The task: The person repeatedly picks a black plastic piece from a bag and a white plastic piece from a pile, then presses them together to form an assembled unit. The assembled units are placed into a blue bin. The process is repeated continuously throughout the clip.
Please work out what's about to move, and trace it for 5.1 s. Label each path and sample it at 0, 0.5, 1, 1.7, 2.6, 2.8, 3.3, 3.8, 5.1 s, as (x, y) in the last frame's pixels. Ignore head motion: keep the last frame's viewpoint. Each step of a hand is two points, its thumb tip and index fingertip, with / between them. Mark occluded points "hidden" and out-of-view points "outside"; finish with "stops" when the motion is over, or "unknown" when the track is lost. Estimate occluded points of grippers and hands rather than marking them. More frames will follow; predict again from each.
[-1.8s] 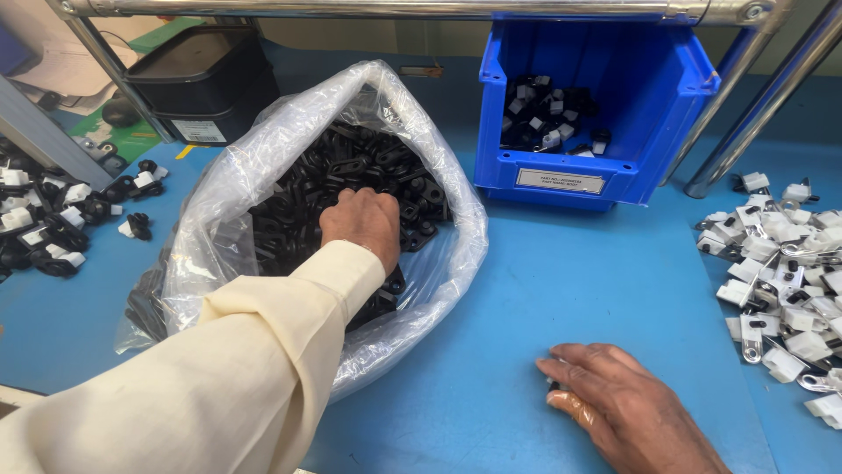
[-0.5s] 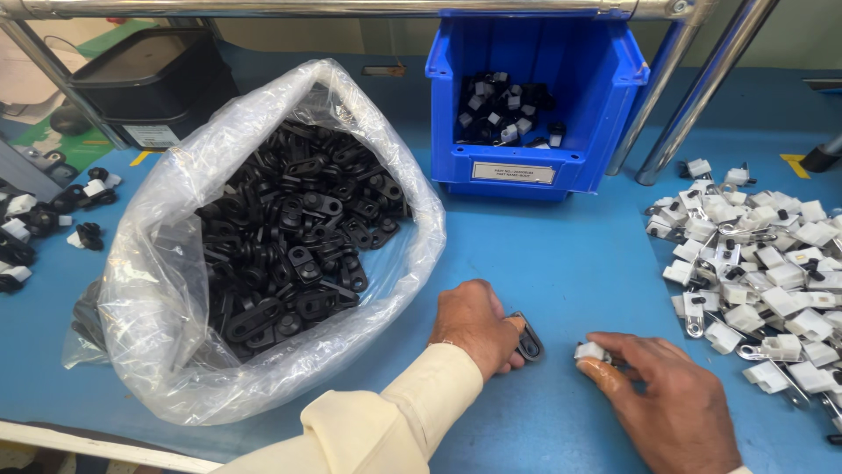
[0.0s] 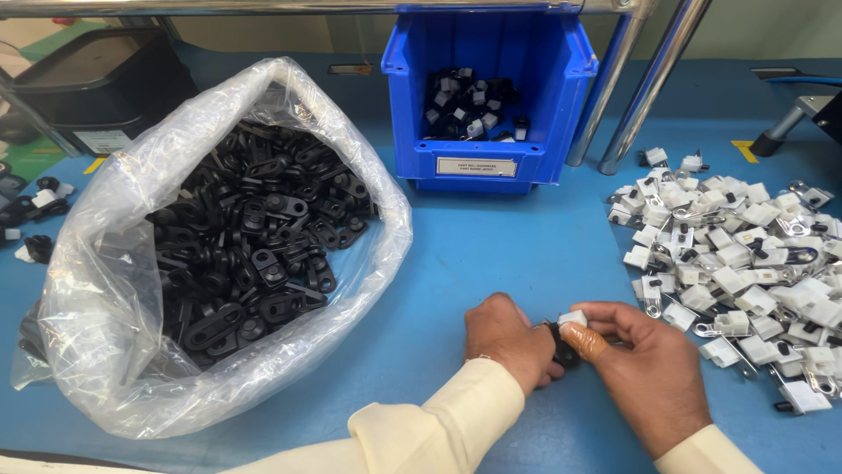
black oval plastic piece: (562, 348) (550, 352) (541, 345) (530, 336) (537, 345) (535, 342) (533, 342) (519, 328) (511, 335)
white plastic piece with metal tab: (572, 321) (559, 327) (545, 345) (541, 328) (535, 315) (532, 315) (538, 333) (529, 323) (509, 324)
left hand: (544, 321)/(531, 332) (531, 339)/(517, 359) (525, 340)/(525, 349) (547, 354)/(527, 361) (524, 325)/(523, 338) (529, 333)/(517, 346) (535, 340)/(529, 329) (536, 342)/(522, 353) (516, 346)/(493, 317)
right hand: (571, 335)/(572, 315) (553, 335)/(566, 316) (544, 355)/(548, 333) (542, 335)/(534, 307) (540, 320)/(530, 302) (533, 316)/(523, 298) (530, 309)/(534, 323) (533, 315)/(530, 324) (535, 310)/(529, 339)

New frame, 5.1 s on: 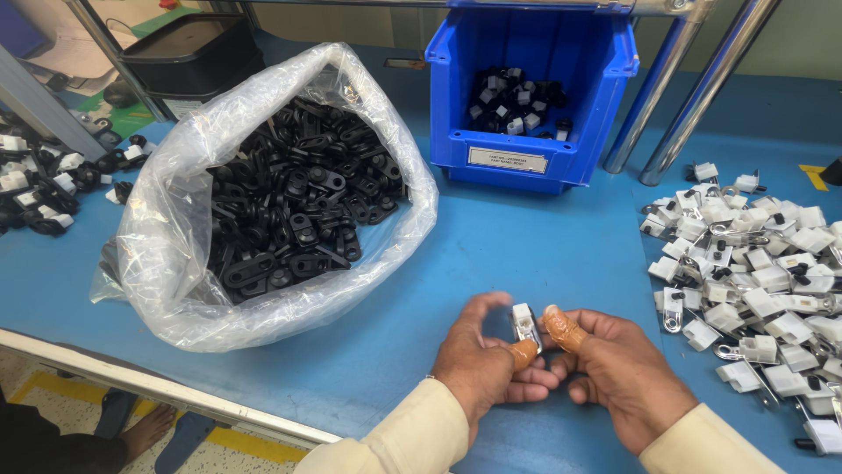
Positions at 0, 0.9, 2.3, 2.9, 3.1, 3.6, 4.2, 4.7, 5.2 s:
black oval plastic piece: (524, 332) (530, 331) (543, 329) (540, 332) (544, 347) (558, 338) (574, 327) (569, 322) (545, 255)
white plastic piece with metal tab: (524, 321) (521, 323) (532, 319) (532, 321) (537, 339) (554, 331) (575, 322) (569, 316) (567, 314)
left hand: (527, 342)/(509, 313) (530, 343)/(514, 313) (552, 334)/(527, 308) (552, 336)/(526, 319) (560, 346)/(531, 333) (557, 333)/(550, 333) (571, 334)/(564, 337) (569, 324)/(561, 336) (565, 323)/(551, 331)
right hand: (552, 312)/(543, 340) (555, 339)/(546, 345) (585, 325)/(563, 343) (583, 318)/(566, 348) (571, 337)/(565, 357) (583, 333)/(574, 348) (608, 316)/(589, 341) (593, 316)/(577, 336) (583, 323)/(568, 320)

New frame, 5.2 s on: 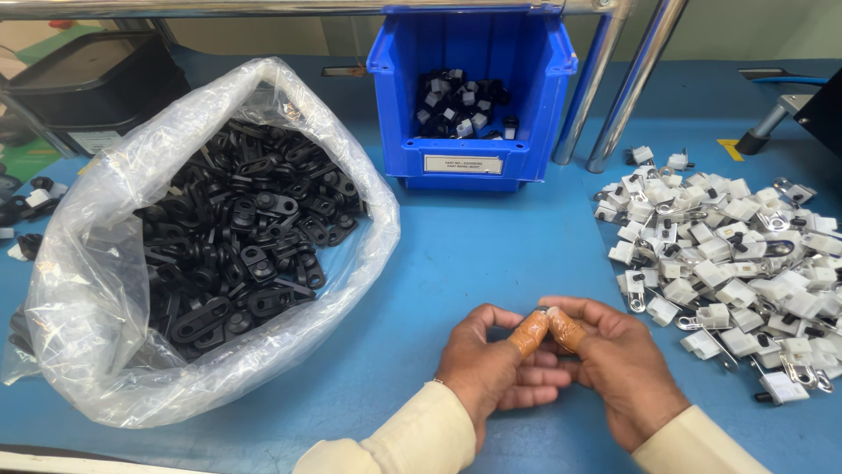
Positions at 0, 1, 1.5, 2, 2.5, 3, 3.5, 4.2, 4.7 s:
black oval plastic piece: (509, 252) (445, 127) hidden hidden hidden hidden hidden hidden hidden
white plastic piece with metal tab: (542, 311) (466, 134) stops
black oval plastic piece: hidden hidden hidden hidden hidden hidden (443, 273) (478, 325) (492, 344)
white plastic piece with metal tab: hidden hidden hidden (556, 300) (564, 311) (566, 320) (572, 323) (582, 327) (574, 331)
left hand: (540, 318)/(526, 326) (463, 353)/(456, 344) (468, 379)/(462, 370) (311, 224)/(317, 212) (317, 222)/(332, 225) (336, 204)/(322, 193) (444, 275)/(443, 247) (475, 341)/(459, 337) (498, 343)/(481, 330)
right hand: (555, 313)/(541, 312) (554, 205)/(552, 195) (664, 275)/(633, 247) (539, 314)/(557, 297) (559, 326)/(566, 295) (559, 331)/(569, 305) (563, 334)/(573, 303) (573, 335)/(582, 310) (563, 338)/(579, 310)

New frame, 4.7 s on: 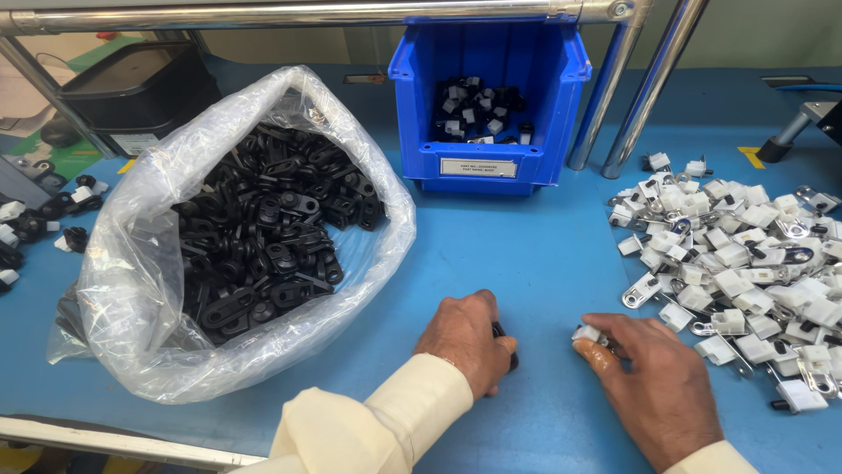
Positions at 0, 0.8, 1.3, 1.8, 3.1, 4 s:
black oval plastic piece: (504, 345) (552, 353) (538, 352) hidden (534, 346) (533, 353)
white plastic piece with metal tab: (587, 336) (560, 327) (547, 334) (536, 342) (533, 326) (531, 326)
left hand: (510, 345)/(493, 332) (548, 349)/(523, 331) (537, 353)/(510, 356) (514, 345)/(511, 356) (538, 347)/(511, 357) (520, 343)/(516, 351)
right hand: (575, 343)/(592, 315) (557, 340)/(560, 315) (542, 338)/(553, 318) (536, 350)/(540, 323) (533, 328)/(526, 315) (527, 325)/(527, 322)

